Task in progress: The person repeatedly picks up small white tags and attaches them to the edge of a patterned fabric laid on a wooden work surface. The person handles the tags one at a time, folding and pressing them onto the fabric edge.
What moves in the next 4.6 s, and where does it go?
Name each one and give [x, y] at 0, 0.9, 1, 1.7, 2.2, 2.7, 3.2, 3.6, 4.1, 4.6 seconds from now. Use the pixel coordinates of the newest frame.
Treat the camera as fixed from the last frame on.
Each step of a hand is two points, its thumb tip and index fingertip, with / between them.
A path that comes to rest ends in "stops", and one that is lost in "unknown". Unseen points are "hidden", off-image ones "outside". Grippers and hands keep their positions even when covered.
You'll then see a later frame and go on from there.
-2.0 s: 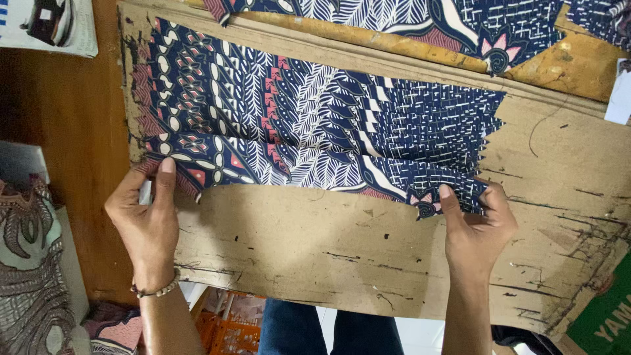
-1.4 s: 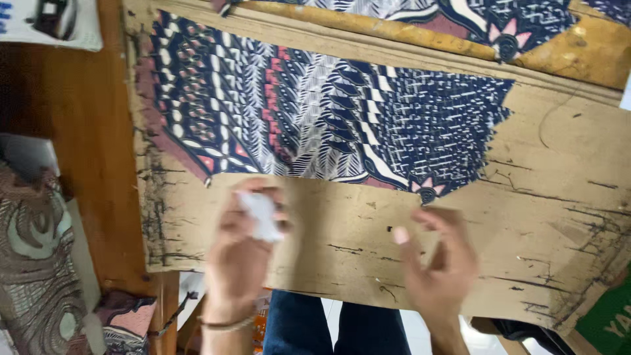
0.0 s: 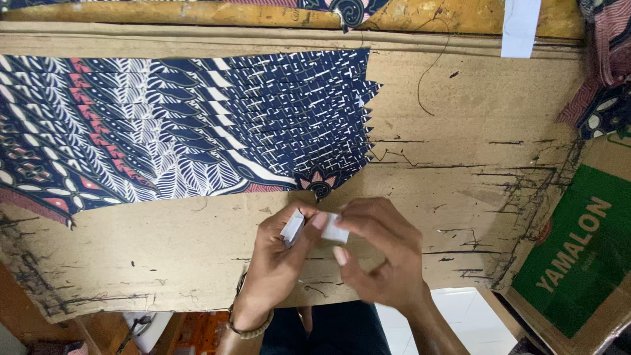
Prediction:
bunch of small white tags: [292, 227] [310, 205] [311, 204] [202, 277] [114, 295] [85, 306] [86, 302] [87, 299] [67, 296] [57, 268]
small white tag: [334, 230] [329, 175] [328, 175] [278, 198] stops
small white tag: hidden hidden hidden [168, 264] [98, 283] [55, 294] [68, 285] [45, 314] [29, 296] outside
left hand: [320, 221]/[328, 225] [322, 184]/[317, 185] [321, 185]/[317, 186] [198, 264]/[208, 231] [121, 276]/[135, 274] [96, 288]/[96, 277] [101, 281]/[101, 276] [83, 293]/[105, 290] [88, 279]/[87, 271] [54, 242]/[72, 243]
right hand: [335, 237]/[335, 222] [339, 172]/[348, 144] [338, 170]/[346, 144] [188, 269]/[183, 237] [139, 268]/[132, 258] [85, 296]/[85, 266] [107, 273]/[99, 269] [81, 306]/[32, 311] [71, 293]/[49, 284] [16, 239]/outside

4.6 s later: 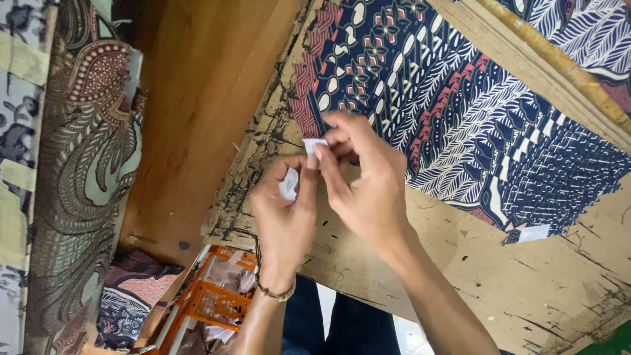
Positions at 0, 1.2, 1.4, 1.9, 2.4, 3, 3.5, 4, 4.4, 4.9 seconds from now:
navy patterned fabric piece: [594, 35] [594, 35] [594, 35] [580, 25] [608, 46] [428, 204] [422, 133] [422, 123] stops
bunch of small white tags: [289, 184] [296, 176] [286, 185] [308, 180] [282, 175] [253, 170] [230, 142] [337, 211] [452, 268] [469, 264]
small white tag: [314, 147] [327, 122] [327, 122] [327, 122] [327, 122] [327, 122] hidden hidden hidden hidden
left hand: [312, 161]/[313, 168] [311, 150]/[291, 136] [305, 157]/[300, 163] [332, 139]/[322, 180] outside [285, 145]/[282, 157] [266, 122]/[259, 125] [332, 204]/[340, 178] [453, 267]/[474, 245] [464, 264]/[490, 249]
right hand: [319, 145]/[328, 116] [495, 6]/outside outside outside outside [563, 253]/[562, 258] [509, 231]/[523, 232] [496, 248]/[531, 240] [470, 284]/[498, 267] [512, 278]/[511, 273]

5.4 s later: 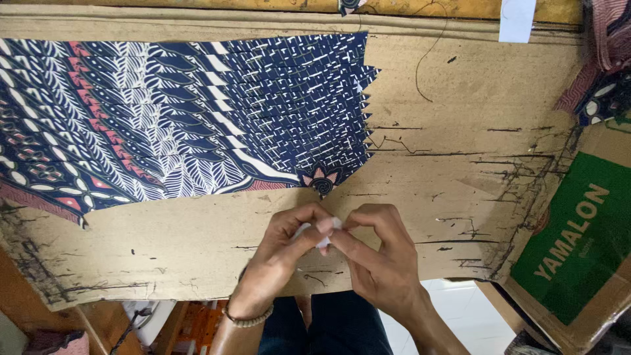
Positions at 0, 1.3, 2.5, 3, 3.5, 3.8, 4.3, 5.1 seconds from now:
bunch of small white tags: [308, 234] hidden [170, 274] [123, 283] [83, 287] [92, 287] [82, 287] [56, 253]
small white tag: [332, 227] [333, 173] [283, 189] stops
small white tag: hidden hidden [152, 266] [126, 265] [72, 289] [63, 303] [46, 279] outside
left hand: [326, 225]/[335, 234] [322, 182]/[319, 185] [186, 261]/[173, 224] [136, 265]/[143, 255] [90, 281]/[97, 268] [95, 283]/[110, 282] [95, 269]/[96, 262] [48, 233]/[55, 232]
right hand: [342, 238]/[331, 230] [342, 177]/[350, 158] [167, 270]/[162, 250] [148, 251]/[152, 250] [111, 282]/[86, 279] [98, 291]/[59, 293] [67, 271]/[46, 243] [19, 216]/outside

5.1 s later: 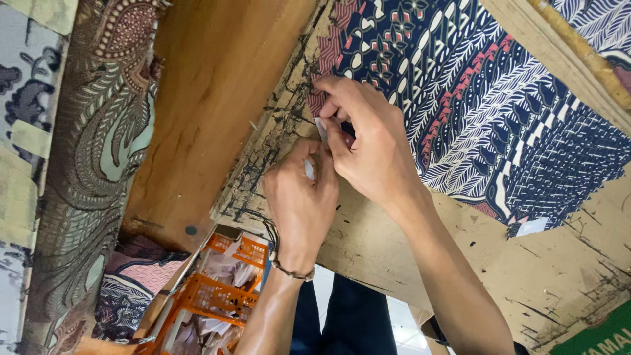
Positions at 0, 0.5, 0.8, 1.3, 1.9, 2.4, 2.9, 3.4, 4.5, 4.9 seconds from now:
navy patterned fabric piece: [601, 25] [601, 25] [601, 25] [594, 23] [590, 5] outside [491, 147] [387, 185] [440, 121] [440, 121]
bunch of small white tags: [310, 169] [314, 172] [315, 179] [347, 161] outside [465, 1] [384, 129] [237, 149] [456, 259] [449, 253]
small white tag: [321, 129] [353, 125] [353, 125] [353, 125] [353, 125] [353, 125] [353, 125] [353, 125] hidden hidden
left hand: [324, 147]/[323, 149] [329, 152]/[314, 121] [341, 162]/[324, 129] [388, 128]/[378, 124] outside outside [423, 90]/[417, 88] [266, 129]/[255, 158] [468, 256]/[471, 213] [479, 256]/[457, 199]
right hand: [327, 118]/[318, 82] [359, 96]/[378, 53] outside outside outside outside outside [495, 248]/[510, 244] [474, 274]/[501, 260] [470, 275]/[476, 266]

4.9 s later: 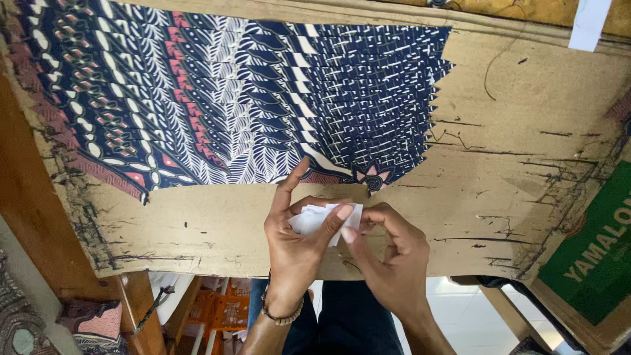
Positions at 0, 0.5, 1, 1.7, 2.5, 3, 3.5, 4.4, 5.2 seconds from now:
bunch of small white tags: [314, 220] [341, 215] [360, 206] [326, 216] [285, 228] [195, 245] [130, 246] hidden [129, 255]
small white tag: [351, 217] [383, 208] [396, 186] [401, 172] [379, 177] stops
small white tag: hidden hidden hidden hidden [314, 222] [221, 215] [100, 212] [101, 198] [92, 191]
left hand: [346, 210]/[307, 162] [359, 210]/[368, 202] [389, 192]/[385, 186] [393, 181]/[388, 182] [304, 223]/[278, 177] [204, 232]/[201, 213] [140, 218]/[128, 212] [139, 214]/[118, 198] [138, 223]/[133, 212]
right hand: [346, 233]/[353, 220] [389, 219]/[391, 215] [404, 190]/[413, 167] [409, 176]/[423, 150] [307, 232]/[323, 216] [236, 216]/[240, 209] [119, 205]/[116, 202] [130, 188]/[75, 165] [53, 4]/outside

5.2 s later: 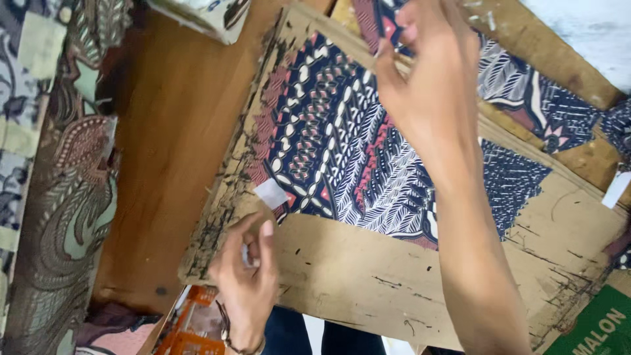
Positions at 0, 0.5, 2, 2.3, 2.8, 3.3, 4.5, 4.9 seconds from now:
navy patterned fabric piece: [493, 69] hidden [366, 236] [382, 179] [393, 152] stops
bunch of small white tags: [246, 254] [263, 250] [201, 222] [200, 203] [300, 244] [430, 279] [431, 275] [432, 271]
left hand: [266, 224]/[259, 212] [288, 217]/[281, 208] [231, 190]/[226, 190] [229, 174]/[224, 172] [296, 234]/[294, 207] [445, 277]/[446, 244] [448, 277]/[444, 258] [453, 277]/[449, 258]

